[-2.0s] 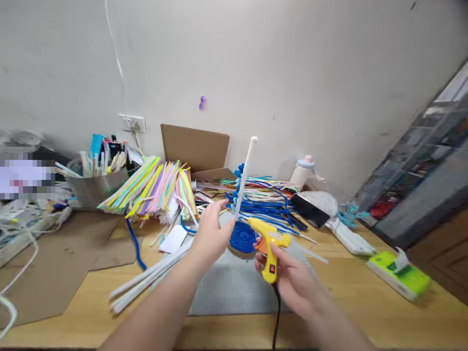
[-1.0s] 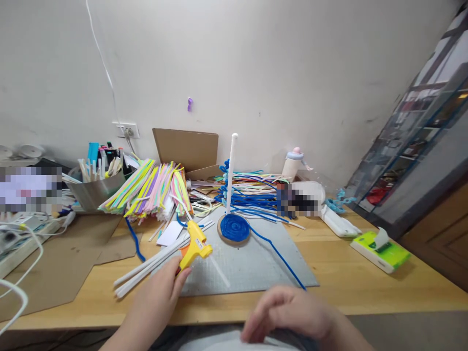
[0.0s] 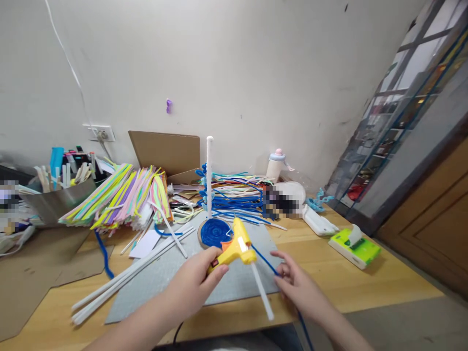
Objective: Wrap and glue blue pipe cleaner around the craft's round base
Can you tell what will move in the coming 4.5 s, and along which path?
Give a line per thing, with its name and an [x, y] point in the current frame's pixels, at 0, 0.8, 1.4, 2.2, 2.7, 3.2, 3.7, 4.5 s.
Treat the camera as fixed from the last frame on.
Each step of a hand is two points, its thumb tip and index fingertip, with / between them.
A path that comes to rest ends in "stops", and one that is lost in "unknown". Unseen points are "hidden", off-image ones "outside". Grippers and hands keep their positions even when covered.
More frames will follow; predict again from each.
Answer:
yellow hot glue gun: [238, 246] [248, 257] stops
craft with round blue base and white stem: [215, 233] [215, 233] [216, 234] [215, 245] [219, 245] stops
long blue pipe cleaner: [282, 278] [271, 274] [277, 281] [232, 237] [272, 268] [272, 268] [272, 268] [288, 302]
short blue pipe cleaner: hidden hidden [237, 217] [237, 217] [225, 223] [218, 221] [235, 211] [235, 211]
left hand: [228, 263]/[224, 270] [224, 243]/[221, 249] [217, 219]/[212, 221] [207, 230]/[199, 228] [220, 238]/[229, 237] [220, 240]/[228, 235] [216, 237]/[228, 233] [220, 239]/[230, 236]
right hand: [273, 276]/[268, 256] [268, 280]/[263, 263] [235, 236]/[226, 230] [234, 239]/[224, 235] [241, 228]/[232, 225] [234, 224]/[231, 223] [234, 230]/[230, 228] [238, 241]/[233, 245]

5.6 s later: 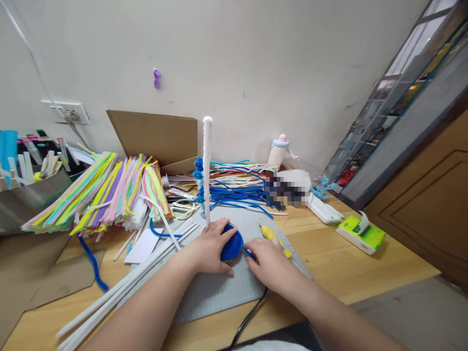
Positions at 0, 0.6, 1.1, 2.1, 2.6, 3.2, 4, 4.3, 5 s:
long blue pipe cleaner: [251, 255] [294, 304] [295, 305] [248, 251] [244, 252] hidden hidden hidden [262, 310]
left hand: [231, 277]/[238, 230] [241, 257]/[233, 227] [239, 258]/[232, 226] [237, 268]/[237, 230] [237, 266]/[234, 229] [227, 236]/[229, 218] [234, 239]/[233, 225] [235, 238]/[235, 226] [240, 245]/[236, 229]
right hand: [249, 257]/[244, 254] [251, 248]/[243, 244] [251, 249]/[245, 248] [249, 254]/[244, 252] [248, 254]/[244, 256] [249, 255]/[243, 256] [248, 255]/[242, 255] [247, 256]/[242, 255] [252, 245]/[237, 239]

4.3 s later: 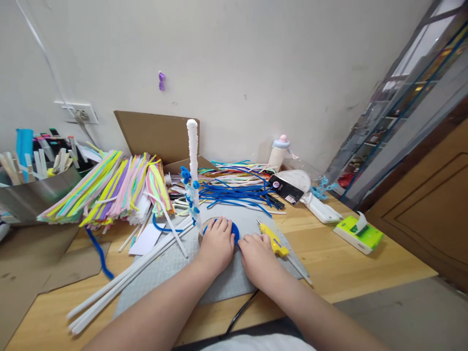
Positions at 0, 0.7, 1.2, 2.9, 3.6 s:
craft with round blue base and white stem: [230, 232] [229, 232] [222, 236] stops
left hand: [233, 234]/[234, 223] [238, 240]/[235, 225] [229, 250]/[225, 235] stops
right hand: [245, 251]/[240, 251] [250, 241]/[236, 235] [232, 253]/[227, 238] [238, 224]/[233, 214] [239, 231]/[238, 218]

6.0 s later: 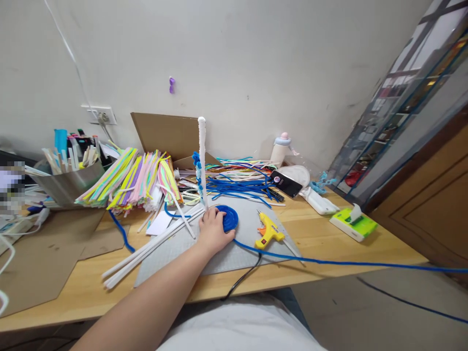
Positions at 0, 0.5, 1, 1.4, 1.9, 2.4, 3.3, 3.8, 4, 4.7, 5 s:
long blue pipe cleaner: hidden hidden [162, 289] [162, 289] [162, 289] [162, 289] [162, 258] [133, 180] [127, 164] [135, 184] [135, 184]
left hand: [232, 231]/[227, 215] [232, 232]/[227, 215] [232, 233]/[226, 216] [232, 233]/[226, 215] [233, 238]/[238, 217] [228, 231]/[236, 215] [193, 239]/[202, 262] unknown

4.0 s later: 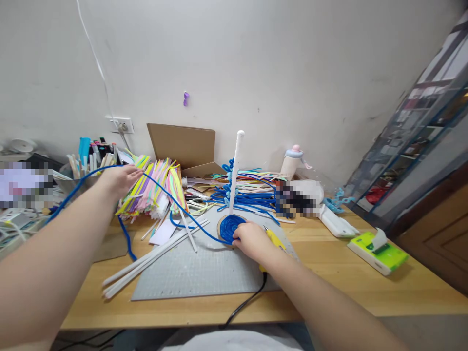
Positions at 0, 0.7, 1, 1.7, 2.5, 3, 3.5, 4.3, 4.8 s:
long blue pipe cleaner: [139, 172] [145, 191] [145, 191] [145, 191] [150, 192] stops
left hand: [137, 170]/[142, 171] [227, 237]/[231, 232] [228, 236]/[229, 240] [232, 243]/[234, 239] [209, 214]/[208, 216] [227, 235]/[222, 231] [201, 205]/[197, 216] [225, 225]/[222, 229] [222, 216]/[215, 223]

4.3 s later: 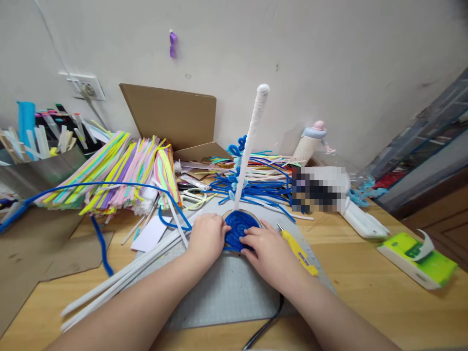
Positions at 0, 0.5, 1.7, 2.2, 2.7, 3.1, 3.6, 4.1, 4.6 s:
left hand: [229, 227]/[224, 231] [225, 217]/[216, 225] [227, 233]/[225, 229] [224, 224]/[222, 229] [227, 232]/[224, 231] [225, 231]/[225, 235] [216, 216]/[220, 212] [222, 228]/[219, 231] [227, 249]/[235, 244]

